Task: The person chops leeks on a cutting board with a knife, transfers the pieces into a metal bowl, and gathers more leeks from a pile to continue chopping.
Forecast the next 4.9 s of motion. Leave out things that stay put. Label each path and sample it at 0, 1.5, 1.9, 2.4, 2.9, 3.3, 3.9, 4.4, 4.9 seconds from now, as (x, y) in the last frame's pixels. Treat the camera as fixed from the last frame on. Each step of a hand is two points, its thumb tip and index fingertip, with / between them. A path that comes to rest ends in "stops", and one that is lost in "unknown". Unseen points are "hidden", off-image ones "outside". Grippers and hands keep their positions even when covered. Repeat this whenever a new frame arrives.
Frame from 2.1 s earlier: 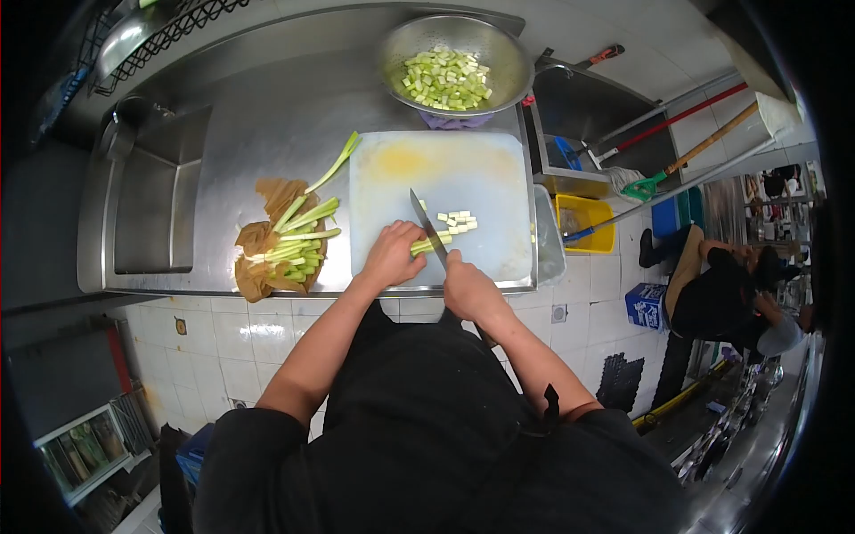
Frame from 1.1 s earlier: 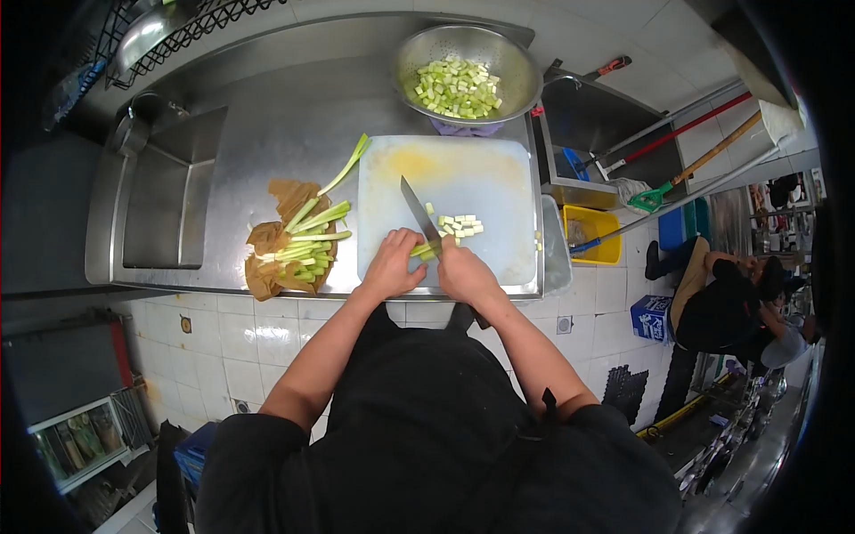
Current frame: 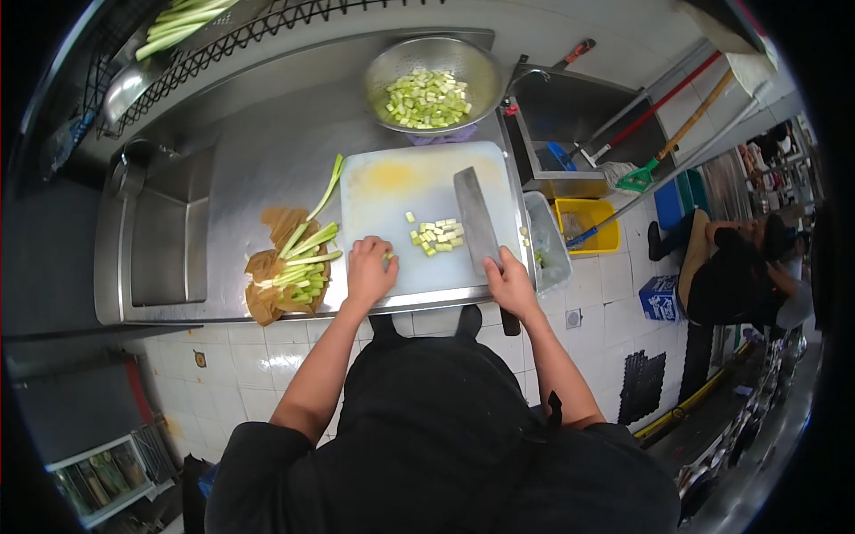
kitchen knife with wooden handle: (481, 234) (487, 176) (489, 208) (501, 222) (498, 223) (578, 262) (541, 254) (474, 230) (474, 227)
small bunch of leek stalks: (386, 258) hidden hidden (395, 265) (394, 254) (528, 234) hidden hidden hidden
batch of chopped leek pieces: (437, 235) (456, 88) hidden hidden hidden hidden hidden hidden hidden
left hand: (400, 260)/(393, 245) (474, 67)/(461, 61) (440, 228)/(444, 221) (452, 147)/(458, 138) (399, 274)/(406, 257) (513, 245)/(516, 238) (396, 213)/(391, 210) (290, 303)/(286, 277) (297, 285)/(295, 273)
right hand: (484, 259)/(495, 262) (482, 198)/(485, 204) (494, 242)/(501, 236) (508, 258)/(511, 247) (505, 261)/(510, 251) (571, 284)/(573, 284) (541, 280)/(545, 276) (485, 257)/(491, 250) (483, 253)/(490, 245)

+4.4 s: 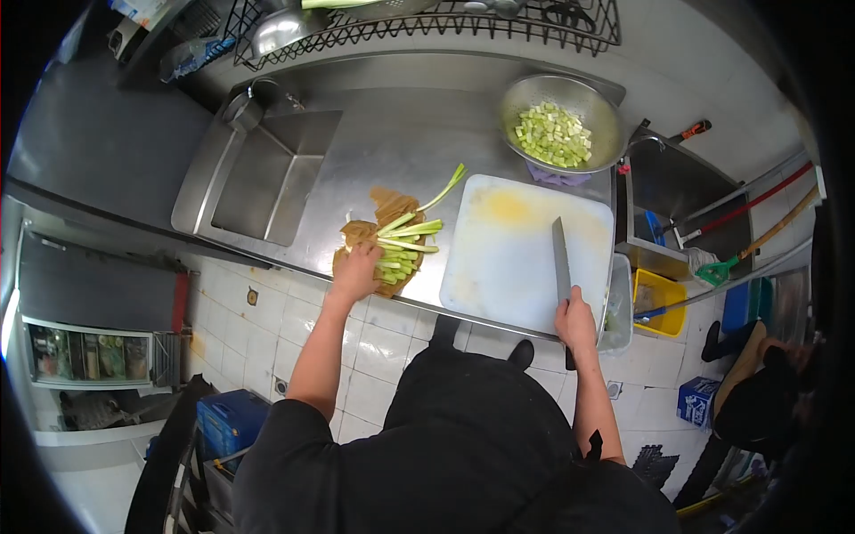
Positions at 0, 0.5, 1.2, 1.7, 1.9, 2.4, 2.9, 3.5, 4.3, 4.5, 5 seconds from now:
kitchen knife with wooden handle: (562, 271) (563, 268) (584, 287) (584, 289) (580, 287) (589, 297) (664, 318) (581, 297) (557, 289) (552, 296) (585, 292)
small bunch of leek stalks: hidden (389, 245) (532, 253) (523, 263) (532, 266) (531, 262) (534, 255) (539, 279) (536, 284) stops
thin leek strip: hidden hidden hidden (541, 277) (541, 277) (547, 281) (635, 302) hidden hidden hidden hidden
left hand: (374, 277)/(379, 253) (389, 263)/(390, 252) (520, 232)/(519, 222) (497, 242)/(491, 229) (539, 244)/(540, 237) (520, 264)/(524, 263) (610, 293)/(609, 291) (528, 277)/(533, 265) (534, 291)/(541, 276) stops
right hand: (563, 298)/(570, 294) (563, 294)/(572, 289) (582, 314)/(588, 312) (582, 321)/(588, 319) (577, 323)/(584, 318) (590, 324)/(596, 321) (653, 344)/(655, 345) (579, 328)/(583, 325) (555, 332)/(561, 327) (552, 345)/(555, 338) (577, 326)/(585, 318)

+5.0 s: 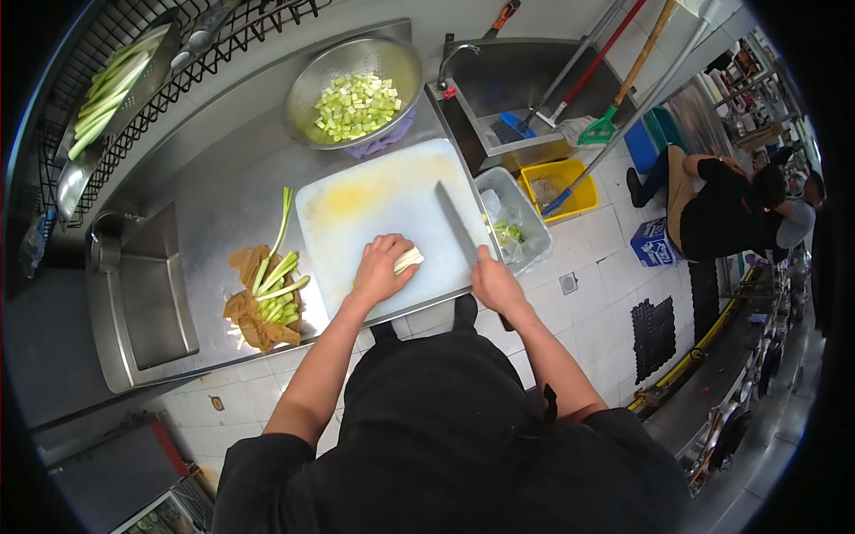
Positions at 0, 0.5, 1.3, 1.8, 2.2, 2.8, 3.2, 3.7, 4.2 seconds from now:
kitchen knife with wooden handle: (462, 232) (505, 208) (440, 244) (419, 262) (399, 231) (413, 269) (390, 236) (406, 259) (378, 243)
small bunch of leek stalks: (401, 263) (402, 264) (399, 265) (394, 269) (391, 267) (383, 269) (380, 267) (378, 271) (372, 274)
left hand: (411, 264)/(409, 245) (401, 274)/(397, 247) (402, 275)/(400, 250) (402, 271)/(404, 248) (402, 269)/(402, 245) (395, 275)/(395, 254) (393, 270)/(392, 249) (385, 277)/(382, 259) (385, 275)/(379, 256)
right hand: (474, 269)/(478, 257) (510, 257)/(516, 248) (457, 281)/(462, 269) (452, 304)/(450, 296) (423, 266)/(426, 253) (443, 307)/(445, 298) (414, 270)/(418, 258) (438, 294)/(443, 281) (409, 276)/(411, 265)

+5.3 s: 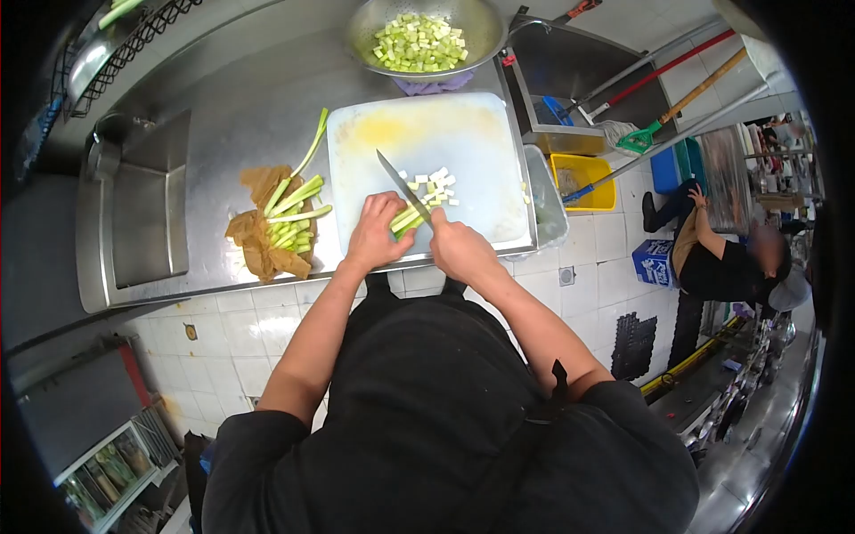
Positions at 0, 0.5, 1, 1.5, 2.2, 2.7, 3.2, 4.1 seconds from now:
kitchen knife with wooden handle: (412, 195) (396, 193) (415, 200) (421, 204) (408, 215) (410, 222) (435, 194) (443, 206)
left hand: (408, 225)/(403, 204) (405, 225)/(401, 205) (406, 232)/(396, 213) (403, 238)/(398, 225) (393, 239)/(388, 226) (395, 237)/(390, 225) (399, 238)/(393, 222) (418, 217)/(415, 207)
right hand: (444, 236)/(444, 222) (427, 230)/(427, 218) (443, 239)/(445, 227) (449, 239)/(455, 232) (436, 246)/(441, 236) (441, 261)/(443, 251) (453, 225)/(457, 216) (464, 235)/(468, 232)

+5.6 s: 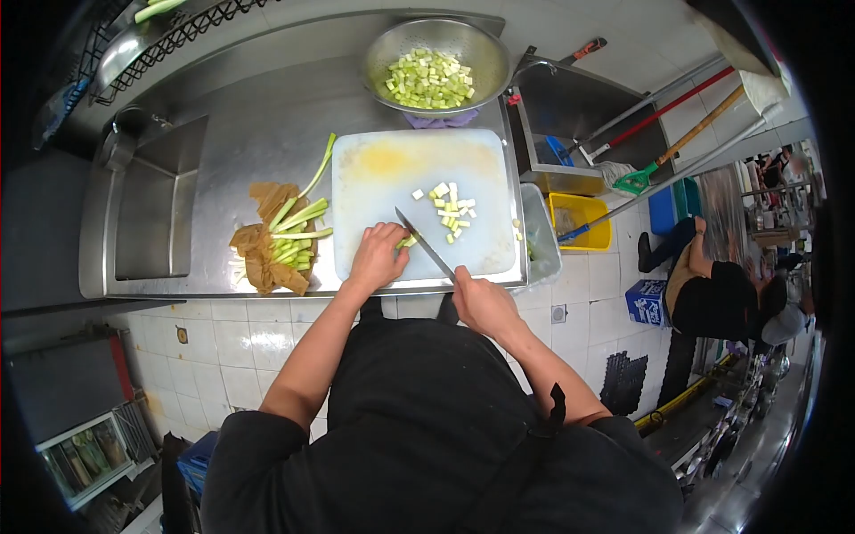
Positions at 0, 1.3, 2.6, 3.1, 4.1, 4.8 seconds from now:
kitchen knife with wooden handle: (430, 250) (431, 261) (458, 242) (503, 260) (487, 154) (489, 209)
small bunch of leek stalks: (403, 243) (383, 234) (398, 227) hidden hidden hidden
batch of chopped leek pieces: (452, 210) (452, 210) (452, 210) (485, 201) (486, 67) hidden
left hand: (403, 247)/(405, 233) (375, 231)/(377, 229) (398, 228)/(394, 218) (510, 186)/(500, 171) (471, 38)/(460, 37) (438, 243)/(434, 223)
right hand: (460, 288)/(465, 282) (455, 288)/(460, 284) (470, 268)/(476, 267) (511, 290)/(512, 296) (494, 180)/(498, 189) (501, 242)/(506, 238)

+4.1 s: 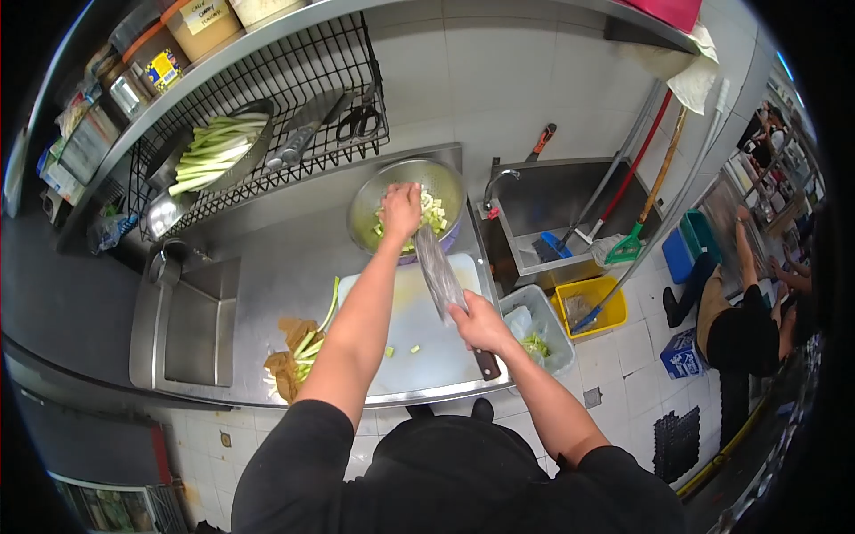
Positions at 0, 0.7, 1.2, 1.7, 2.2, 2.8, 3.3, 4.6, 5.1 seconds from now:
kitchen knife with wooden handle: (442, 283) (469, 324) (469, 325) (467, 324) (446, 323) (437, 329) stops
large bundle of leek stalks: hidden hidden hidden (307, 379) (307, 379) (282, 382) (277, 376) (369, 344) (357, 349)
left hand: (417, 183)/(411, 183) (430, 360)/(425, 344) (423, 235)/(413, 221) (312, 367)/(292, 347) (284, 370)/(260, 361) (291, 382)/(273, 369) (294, 384)/(276, 371) (283, 370)/(280, 344) (367, 348)/(367, 334)
right hand: (449, 304)/(457, 310) (482, 351)/(488, 346) (480, 351)/(485, 344) (480, 350)/(485, 344) (464, 346)/(467, 332) (309, 383)/(298, 371) (311, 380)/(307, 367) (380, 365)/(390, 354) (368, 349)/(372, 359)

